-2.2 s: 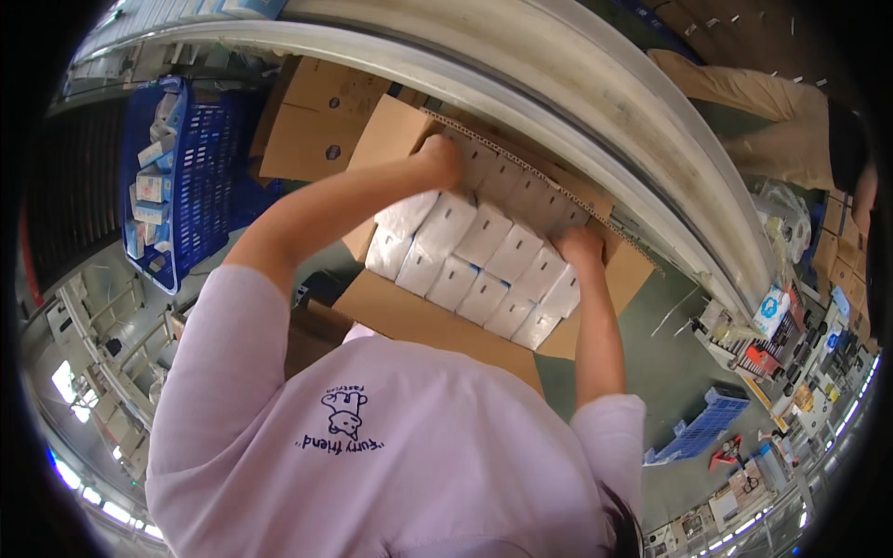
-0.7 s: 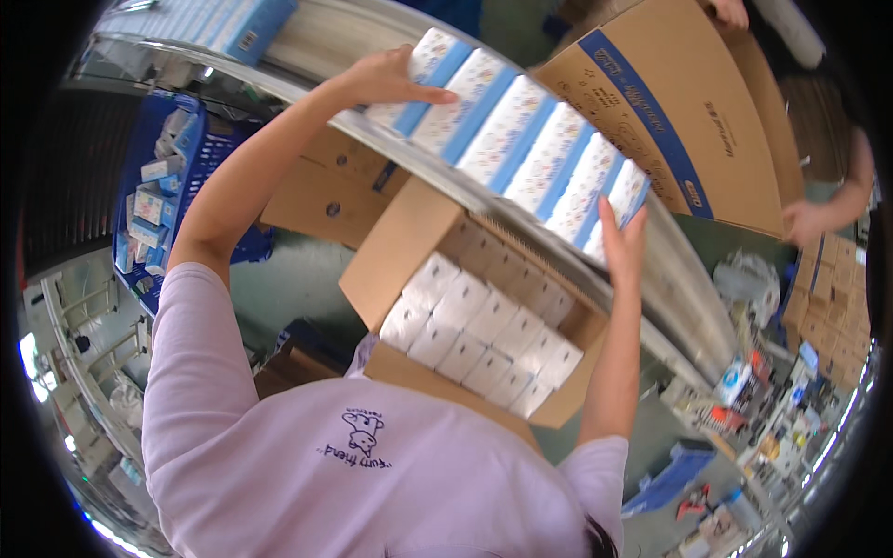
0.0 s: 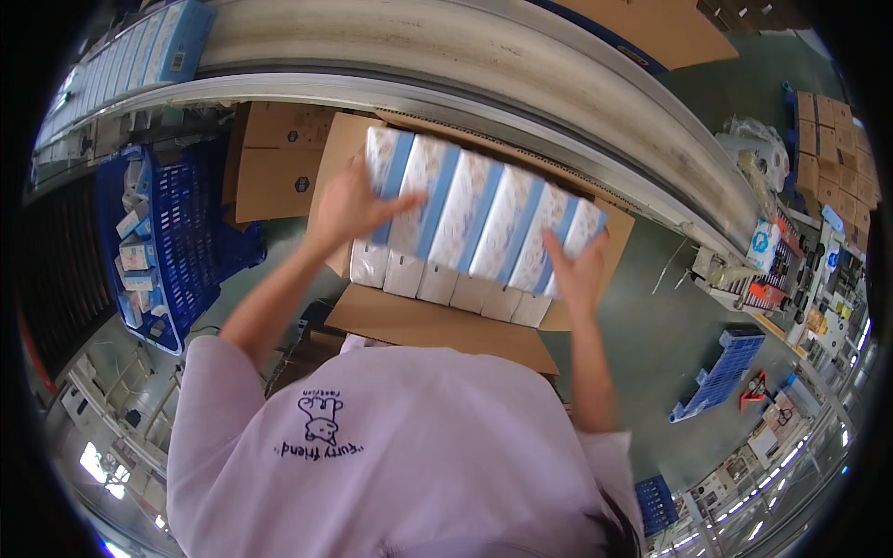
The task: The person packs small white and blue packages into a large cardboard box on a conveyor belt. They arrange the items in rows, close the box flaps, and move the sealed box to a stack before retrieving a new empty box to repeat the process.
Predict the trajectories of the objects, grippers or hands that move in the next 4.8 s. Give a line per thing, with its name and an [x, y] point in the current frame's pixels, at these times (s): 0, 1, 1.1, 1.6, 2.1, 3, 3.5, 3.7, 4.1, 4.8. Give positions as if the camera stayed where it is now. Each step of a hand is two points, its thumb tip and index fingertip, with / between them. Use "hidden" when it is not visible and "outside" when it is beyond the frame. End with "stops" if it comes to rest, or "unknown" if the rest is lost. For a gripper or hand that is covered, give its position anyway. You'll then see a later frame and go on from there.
brown cardboard box: [467, 244] [467, 244] [467, 244] [431, 229] [478, 217] [516, 241] [601, 320] [632, 332] [690, 339] [758, 271]
row of white and blue tissue packs: [483, 213] [485, 176] [485, 176] [485, 176] hidden hidden hidden hidden hidden hidden
left hand: [419, 198]/[370, 170] [335, 161]/[314, 144] [286, 168]/[294, 173] [291, 185]/[298, 176] [448, 211]/[475, 145] [441, 188]/[462, 197] [652, 291]/[630, 292] [694, 302]/[668, 289] [752, 306]/[731, 297] [755, 244]/[742, 247]
right hand: [553, 236]/[598, 219] [611, 252]/[624, 246] [641, 280]/[615, 273] [495, 300]/[531, 256] [508, 246]/[539, 206] [621, 255]/[606, 254] [618, 382]/[610, 365] [628, 397]/[620, 382] [673, 406]/[666, 393] [791, 280]/[782, 281]

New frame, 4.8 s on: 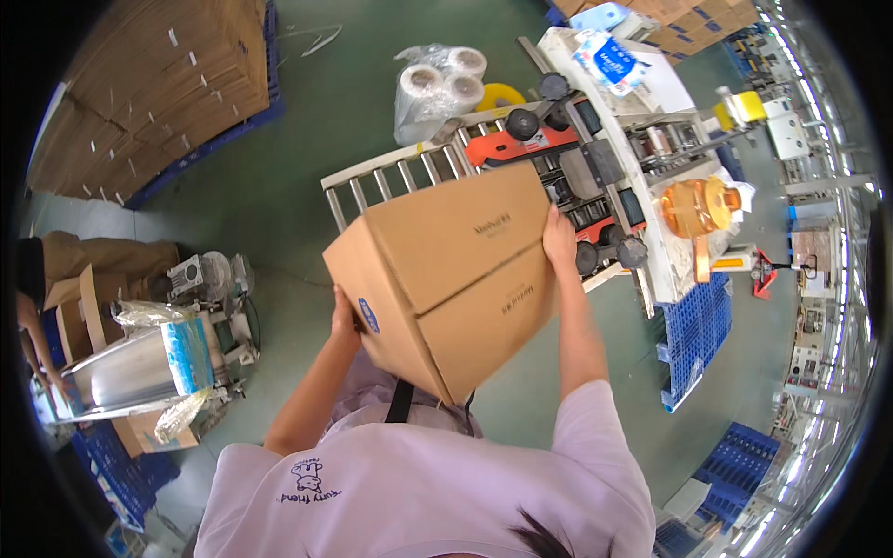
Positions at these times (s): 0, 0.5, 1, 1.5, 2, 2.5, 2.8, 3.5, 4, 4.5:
brown cardboard box: [446, 276] [486, 215] [526, 197] [555, 190] hidden hidden hidden hidden hidden hidden
left hand: [328, 285]/[353, 290] [437, 224]/[397, 207] [393, 284]/[393, 286] [335, 425]/[334, 425] [375, 477]/[373, 474] [354, 521]/[353, 519] outside outside unknown
right hand: [550, 209]/[548, 223] [484, 210]/[501, 176] [486, 214]/[503, 179] [432, 298]/[429, 281] [439, 345]/[438, 336] [341, 406]/[341, 400] [303, 419]/[305, 414] [189, 447]/[188, 443] [133, 523]/[118, 523] [117, 502]/[112, 501]

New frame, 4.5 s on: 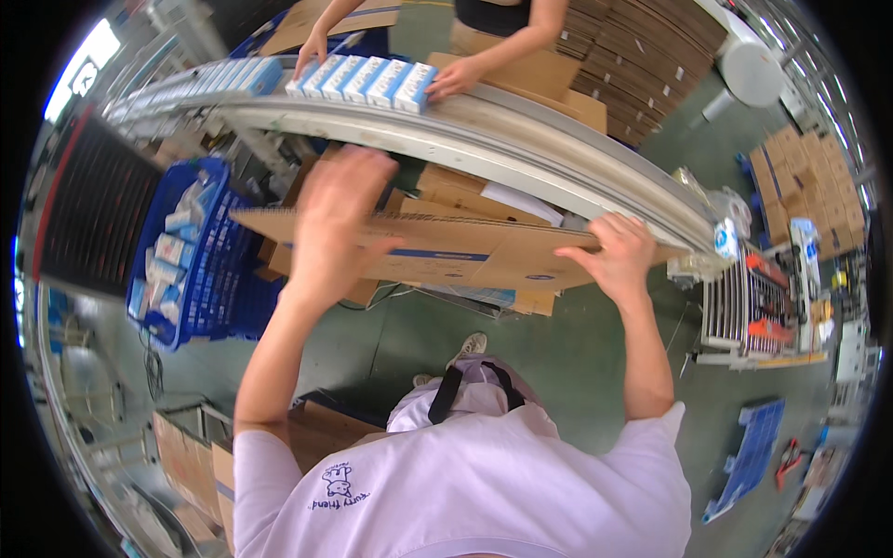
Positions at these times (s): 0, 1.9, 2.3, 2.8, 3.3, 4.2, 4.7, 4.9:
brown cardboard box: [453, 248] [448, 208] [375, 206] [459, 218] [465, 227] [457, 235] [465, 227] [467, 224]
left hand: [369, 234]/[364, 177] [435, 232]/[454, 188] [281, 164]/[313, 186] [381, 191]/[387, 177] [397, 243]/[382, 218] [366, 265]/[360, 221] [380, 264]/[378, 229] [385, 260]/[389, 243]
right hand: [556, 254]/[593, 242] [533, 220]/[542, 226] [451, 243]/[465, 219] [448, 230]/[475, 194] [560, 264]/[574, 254] [540, 272]/[558, 280] [535, 268]/[552, 254] [539, 267]/[557, 256]

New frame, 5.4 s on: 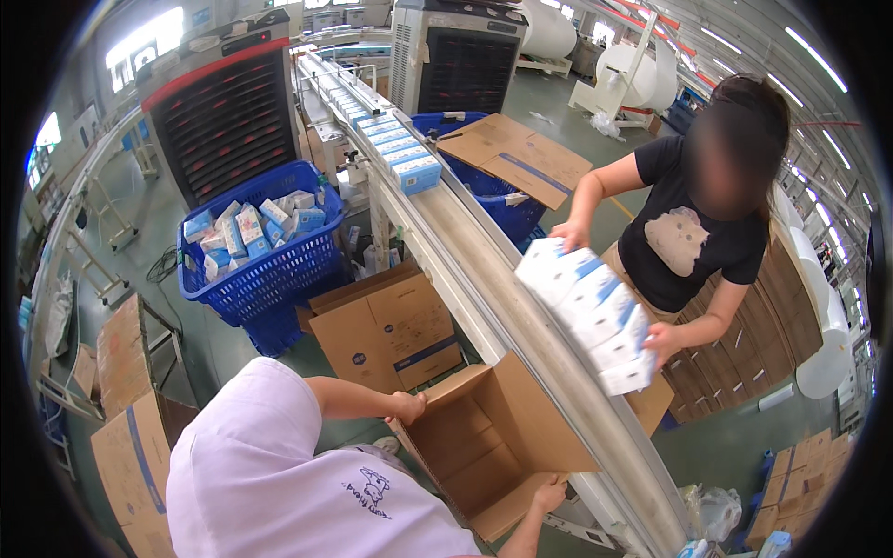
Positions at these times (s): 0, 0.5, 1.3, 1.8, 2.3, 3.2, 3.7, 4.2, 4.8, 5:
brown cardboard box: [491, 444] [484, 445] [487, 446] [478, 438] [480, 450] [471, 438] stops
row of white and blue tissue packs: hidden hidden hidden hidden [443, 204] [463, 240] [547, 336] [527, 417] [434, 469] [434, 475]
left hand: [405, 420]/[418, 392] [398, 423]/[413, 391] [392, 418]/[402, 385] [379, 397]/[378, 394] [388, 417]/[398, 390] [443, 205]/[429, 187] [517, 313]/[497, 286] [479, 399]/[480, 334] [414, 463]/[419, 440] [417, 465]/[422, 449]
right hand: [554, 476]/[561, 481] [506, 499]/[541, 498] [506, 505]/[528, 506] [499, 503]/[524, 504] [507, 510]/[538, 510] [579, 426]/[583, 428] [583, 383]/[603, 396] [549, 488]/[602, 498] [449, 514]/[473, 504] [460, 512]/[474, 495]

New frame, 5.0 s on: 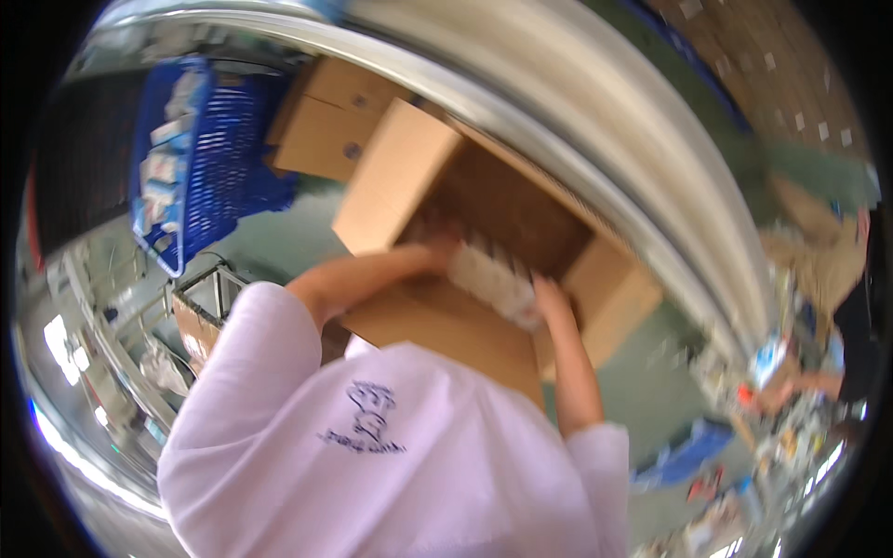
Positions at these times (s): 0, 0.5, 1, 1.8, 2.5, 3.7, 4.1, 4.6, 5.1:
row of white and blue tissue packs: hidden outside [596, 93] [617, 115] [616, 117] [513, 257] [505, 248] [516, 248] [516, 248]
single white and blue tissue pack: hidden hidden outside outside outside [446, 196] [441, 201] [452, 198] [452, 198]
row of white and blue tissue packs: hidden hidden hidden hidden outside outside outside [454, 10] [635, 130]
left hand: [458, 271]/[458, 243] outside [505, 11]/outside outside outside [480, 254]/[471, 195] [468, 250]/[499, 211] outside [575, 89]/[527, 13]
right hand: [524, 312]/[537, 279] [653, 147]/[658, 137] [670, 158]/[690, 150] [701, 177]/[691, 187] [696, 176]/[688, 184] [524, 279]/[565, 267] [521, 279]/[548, 239] [670, 158]/[664, 143] [713, 242]/[746, 245]

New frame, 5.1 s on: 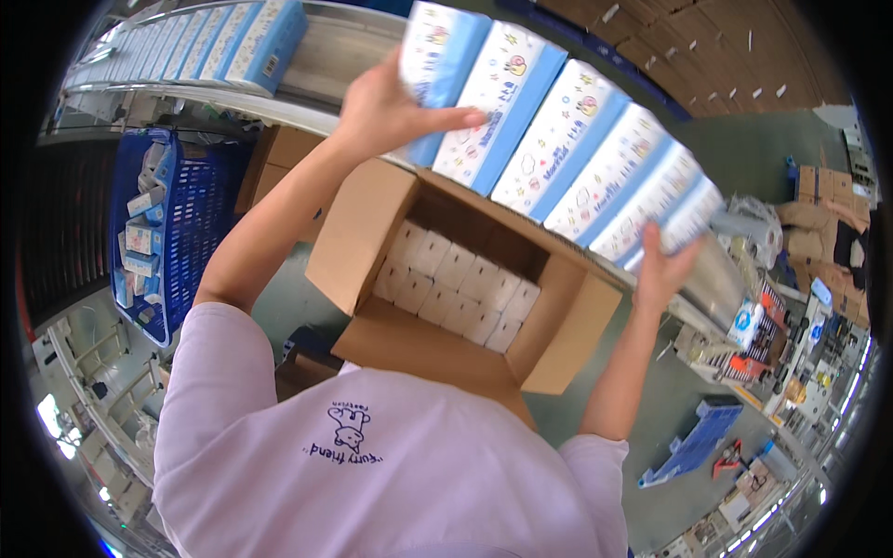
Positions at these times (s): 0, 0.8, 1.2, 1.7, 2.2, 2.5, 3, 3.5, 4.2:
row of white and blue tissue packs: [558, 142] [477, 246] [483, 240] stops
row of white and blue tissue packs: [223, 42] [223, 42] [223, 42] [327, 60] [493, 113] [550, 163] [448, 337] [445, 334] [444, 326]
row of white and blue tissue packs: hidden hidden hidden hidden [212, 47] [212, 47] [212, 47] [212, 47] [455, 102]
left hand: [470, 132]/[427, 70] [453, 269]/[476, 219] [465, 245]/[441, 211] [276, 74]/[249, 59] [423, 95]/[389, 75] [429, 189]/[393, 88] [408, 301]/[388, 271] [426, 293]/[408, 279] [368, 62]/[338, 43]
right hand: [645, 225]/[683, 217] [496, 289]/[517, 241] [501, 269]/[532, 270] [538, 254]/[546, 239] [581, 154]/[603, 153] [626, 278]/[707, 281] [511, 341]/[538, 334] [494, 341]/[510, 312] [574, 156]/[589, 147]

